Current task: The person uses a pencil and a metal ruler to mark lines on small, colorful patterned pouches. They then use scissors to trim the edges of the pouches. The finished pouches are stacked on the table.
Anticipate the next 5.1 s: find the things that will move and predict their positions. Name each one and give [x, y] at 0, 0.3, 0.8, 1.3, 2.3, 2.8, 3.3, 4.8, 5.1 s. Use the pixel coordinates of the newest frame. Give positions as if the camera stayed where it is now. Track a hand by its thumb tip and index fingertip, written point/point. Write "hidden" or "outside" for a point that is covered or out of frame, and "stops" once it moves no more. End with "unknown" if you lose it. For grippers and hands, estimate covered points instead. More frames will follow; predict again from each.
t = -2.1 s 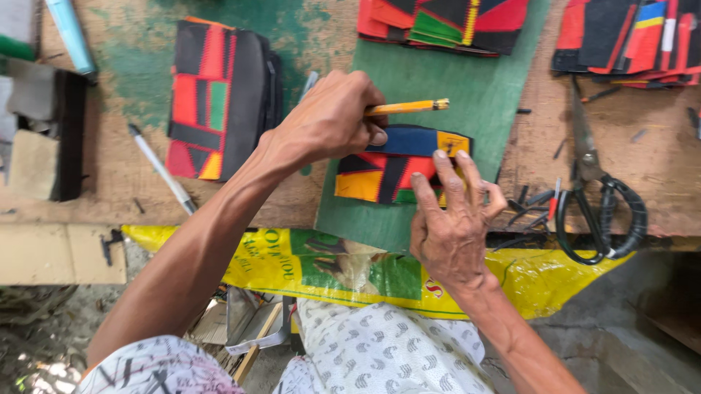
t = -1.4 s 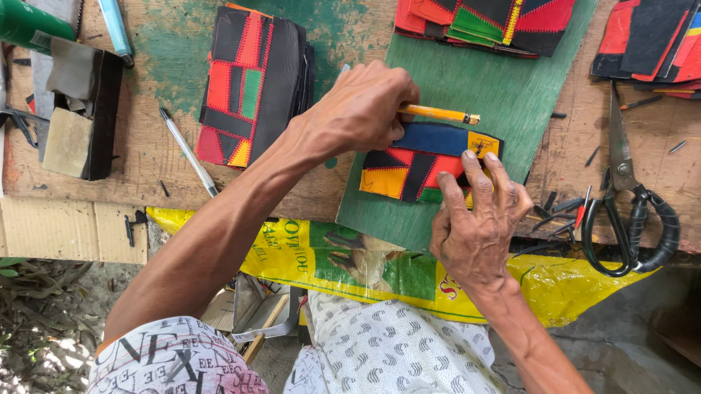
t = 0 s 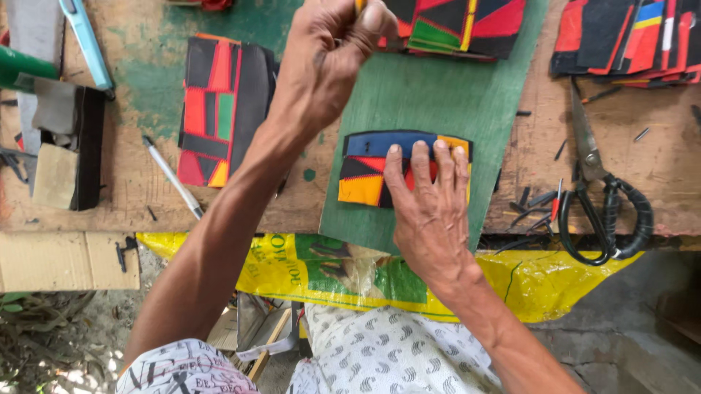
yellow pencil: [360, 5] [492, 101] [516, 132] [528, 133] [468, 106] [341, 97] [489, 90] [342, 139] [343, 123]
blue and yellow ruler template: [407, 144] [361, 142] [392, 142] [393, 139] [448, 150] [410, 149] [369, 143] [412, 147] [412, 146]
left hand: [390, 23]/[384, 38] [485, 133]/[491, 117] [489, 150]/[500, 143] [491, 135]/[512, 126] [444, 136]/[454, 118] [362, 113]/[355, 103] [467, 121]/[471, 113] [349, 150]/[348, 142] [360, 140]/[358, 129]
right hand: [412, 200]/[396, 153] [407, 205]/[400, 162] [403, 196]/[396, 152] [400, 198]/[394, 161] [408, 201]/[394, 158] [411, 205]/[384, 151] [406, 201]/[393, 152] [411, 199]/[383, 146] [409, 202]/[388, 148]

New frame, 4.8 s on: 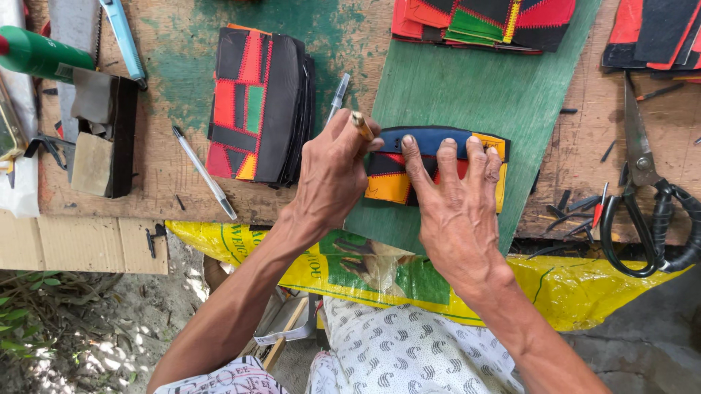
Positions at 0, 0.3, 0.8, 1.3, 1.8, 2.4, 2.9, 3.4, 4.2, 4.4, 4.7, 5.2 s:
yellow pencil: [365, 131] [366, 114] [392, 123] [486, 104] [529, 123] [321, 85] [348, 116] [417, 102] [516, 139] [527, 152] [436, 30] [238, 74]
blue and yellow ruler template: [438, 140] [438, 139] [438, 144] [483, 149] [389, 132] [511, 132] [520, 120] [525, 117] [528, 115] [518, 111] [509, 116] [535, 141]
patchwork pouch with yellow corners: [429, 170] [429, 170] [429, 170] [429, 170] [429, 170] [429, 170] [429, 170] [429, 170] [429, 170] [429, 170] [436, 169] outside
left hand: [372, 143]/[371, 134] [383, 132]/[381, 121] [391, 145]/[393, 130] [484, 137]/[487, 124] [483, 153]/[502, 133] [367, 103]/[366, 95] [375, 130]/[373, 125] [426, 126]/[422, 119] [497, 158]/[504, 137] [499, 172]/[520, 149] [435, 82]/[443, 64] [242, 101]/[213, 28]
right hand: [435, 195]/[407, 139] [433, 198]/[412, 141] [435, 199]/[412, 142] [412, 187]/[433, 149] [408, 199]/[412, 172] [518, 167]/[516, 135] [518, 162]/[523, 135] [510, 162]/[531, 126] [498, 172]/[514, 136] [506, 173]/[513, 130] [495, 156]/[510, 136] outside

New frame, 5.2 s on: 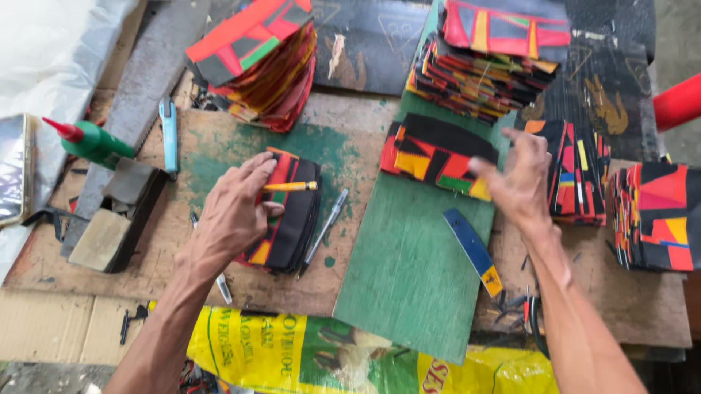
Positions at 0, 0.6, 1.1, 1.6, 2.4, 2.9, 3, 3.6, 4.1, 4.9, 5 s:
yellow pencil: [279, 187] [281, 173] [262, 166] [274, 157] [351, 233] [339, 239] [341, 242] [421, 235] [415, 226] stops
blue and yellow ruler template: [472, 251] [472, 251] [472, 251] [472, 251] [472, 251] [481, 222] [480, 223] [464, 264] [423, 251] stops
patchwork pouch with yellow corners: [444, 156] [449, 176] stops
red and black patchwork pouch with green patch: [283, 212] [282, 223] [280, 214] [277, 213] [402, 257] [402, 260] [404, 264] [409, 276] stops
black-handled scissors: [532, 312] [532, 312] [548, 283] [545, 281] [536, 259] stops
left hand: [275, 205]/[273, 159] [281, 211]/[268, 158] [284, 196]/[247, 154] [289, 188]/[260, 164] [370, 265]/[371, 266] [364, 262]/[360, 266] [367, 268]/[363, 272] [416, 248]/[413, 218] [403, 243]/[404, 235] [399, 243]/[399, 238] [400, 243]/[399, 238]
right hand: [472, 168]/[501, 131] [500, 224]/[528, 189] [561, 317]/[569, 300] [553, 323]/[583, 309] [510, 300]/[518, 282] [484, 254]/[495, 241] [482, 256]/[494, 243] [512, 271]/[510, 267] [432, 310]/[431, 290] [428, 316]/[427, 288] [427, 315]/[426, 288]

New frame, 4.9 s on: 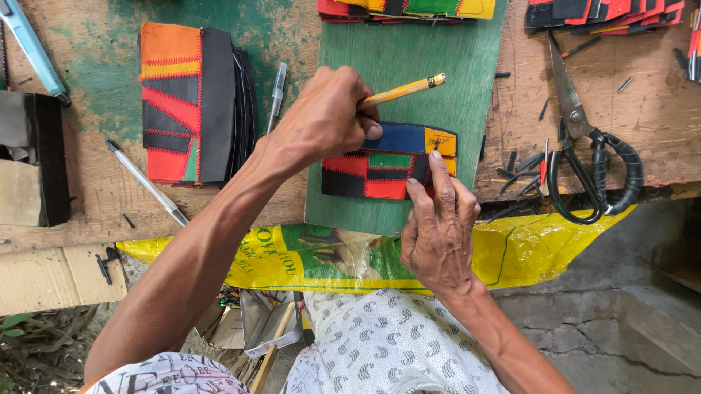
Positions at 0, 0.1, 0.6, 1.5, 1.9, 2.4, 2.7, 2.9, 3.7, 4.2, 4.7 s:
yellow pencil: [394, 93] [394, 94] [394, 98] [386, 104] [390, 110] [392, 109] [391, 111] [394, 111] outside [497, 118] [506, 114]
blue and yellow ruler template: [402, 138] [401, 139] [400, 138] [396, 141] [398, 142] [400, 141] [396, 142] [397, 141] [396, 143] [360, 136] [359, 137]
left hand: [369, 127]/[368, 119] [370, 126]/[368, 120] [366, 133]/[369, 116] [349, 124]/[360, 118] [350, 130]/[356, 121] [352, 127]/[357, 120] [349, 132]/[352, 126] [349, 130]/[354, 125] [407, 54]/[409, 70] [468, 146]/[483, 133] [473, 130]/[492, 118]
right hand: [418, 212]/[412, 181] [417, 211]/[411, 181] [420, 216]/[413, 180] [420, 215]/[412, 184] [418, 215]/[411, 183] [420, 213]/[413, 179] [415, 218]/[405, 146] [412, 217]/[399, 145] [391, 217]/[369, 147] [390, 212]/[376, 173] [387, 216]/[374, 175]

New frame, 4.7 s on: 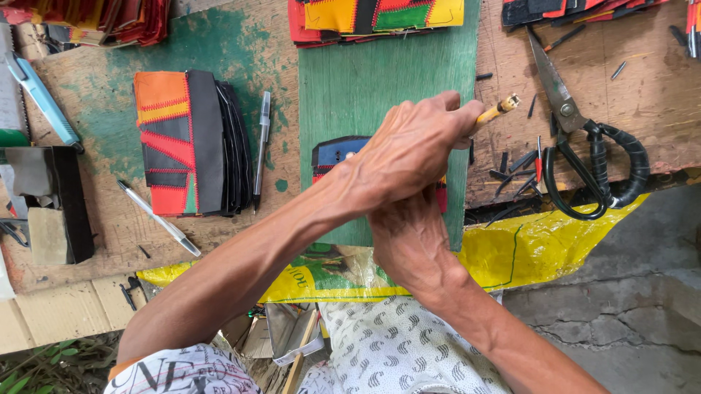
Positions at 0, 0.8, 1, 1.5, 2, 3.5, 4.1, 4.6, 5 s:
yellow pencil: [484, 118] [483, 128] [484, 103] [491, 112] [307, 140] [297, 139] [296, 146] [300, 148] [299, 136]
blue and yellow ruler template: [348, 151] [349, 150] [344, 150] [342, 152] [377, 159] [373, 154] stops
left hand: [453, 138]/[471, 123] [446, 149]/[467, 139] [444, 131]/[464, 119] [445, 138]/[471, 123] [316, 154]/[313, 146] [310, 150]/[306, 137] [307, 155]/[305, 143] [313, 159]/[309, 150] [319, 152]/[315, 144]
right hand: [382, 227]/[366, 188] [382, 227]/[362, 181] [386, 231]/[367, 186] [387, 231]/[367, 180] [377, 228]/[342, 163] [343, 245]/[340, 158] [353, 239]/[339, 156] [364, 236]/[343, 157] [370, 238]/[352, 158]

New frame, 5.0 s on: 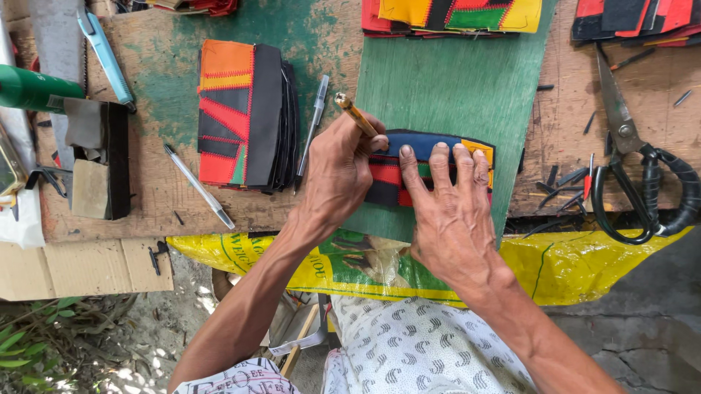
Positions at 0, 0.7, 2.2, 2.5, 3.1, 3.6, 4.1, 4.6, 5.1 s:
yellow pencil: [360, 120] [405, 108] [329, 113] [336, 124] [344, 125] [377, 146] [346, 123] [406, 135] [448, 135]
blue and yellow ruler template: [430, 147] [432, 148] [494, 111] [493, 109] [493, 108] [492, 103] [492, 107] [495, 106] [503, 110]
left hand: [377, 139]/[376, 130] [409, 131]/[407, 117] [366, 125]/[361, 119] [370, 133]/[366, 127] [376, 136]/[372, 129] [386, 146]/[382, 140] [373, 133]/[371, 127] [399, 157]/[406, 139] [471, 149]/[470, 139]
right hand: [407, 232]/[408, 149] [416, 210]/[410, 150] [508, 149]/[506, 130] [500, 152]/[506, 131] stops

